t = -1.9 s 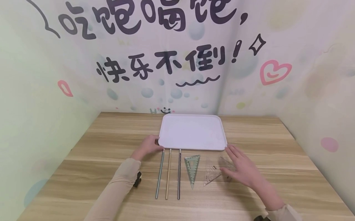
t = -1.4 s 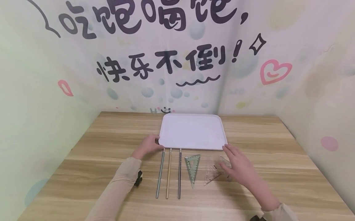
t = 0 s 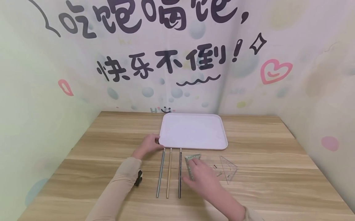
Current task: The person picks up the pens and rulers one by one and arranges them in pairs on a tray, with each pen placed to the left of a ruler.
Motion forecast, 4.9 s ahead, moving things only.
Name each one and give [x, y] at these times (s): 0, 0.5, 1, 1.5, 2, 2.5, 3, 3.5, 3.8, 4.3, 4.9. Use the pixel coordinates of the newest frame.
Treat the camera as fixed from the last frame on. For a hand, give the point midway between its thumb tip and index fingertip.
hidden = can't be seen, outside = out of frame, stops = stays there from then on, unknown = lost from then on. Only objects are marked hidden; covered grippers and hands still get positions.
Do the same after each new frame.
right hand: [184, 169] [175, 175] [166, 185] [161, 195] [159, 198] [159, 198] [159, 197] [159, 193] [159, 193] [160, 190] [161, 190]

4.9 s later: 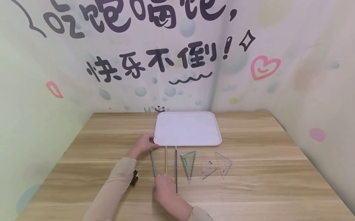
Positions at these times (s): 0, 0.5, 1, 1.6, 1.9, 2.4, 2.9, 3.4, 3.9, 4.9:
teal pencil: [155, 173] [150, 181] [151, 181] [153, 176] [154, 174] [156, 172] [157, 171] [162, 170] [170, 169] [176, 143]
right hand: [157, 189] [157, 188] [158, 188] [163, 185] [164, 184] [169, 180] [171, 180] [177, 181] [186, 181] [187, 159]

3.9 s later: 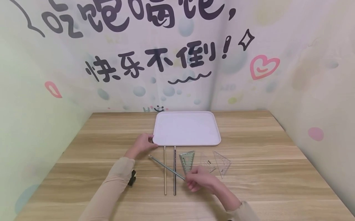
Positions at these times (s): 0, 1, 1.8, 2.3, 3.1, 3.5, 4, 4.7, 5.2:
teal pencil: [169, 169] [175, 143] [171, 134] [169, 132] [164, 131] [164, 130] [162, 130] stops
right hand: [185, 181] [185, 158] [175, 147] [172, 143] [165, 139] [164, 138] [163, 138] [160, 138] [160, 139]

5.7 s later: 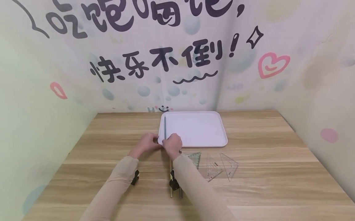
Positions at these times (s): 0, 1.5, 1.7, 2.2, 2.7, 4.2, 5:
right hand: [166, 142] [164, 142] [165, 141] [164, 141] [165, 134] [175, 133] [187, 142]

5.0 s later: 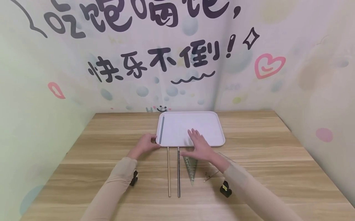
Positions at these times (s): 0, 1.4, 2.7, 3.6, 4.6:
green triangle ruler: [191, 166] [191, 166] [193, 163] [195, 161] [193, 155]
right hand: [184, 141] [192, 157] [191, 161] [196, 156] [198, 147]

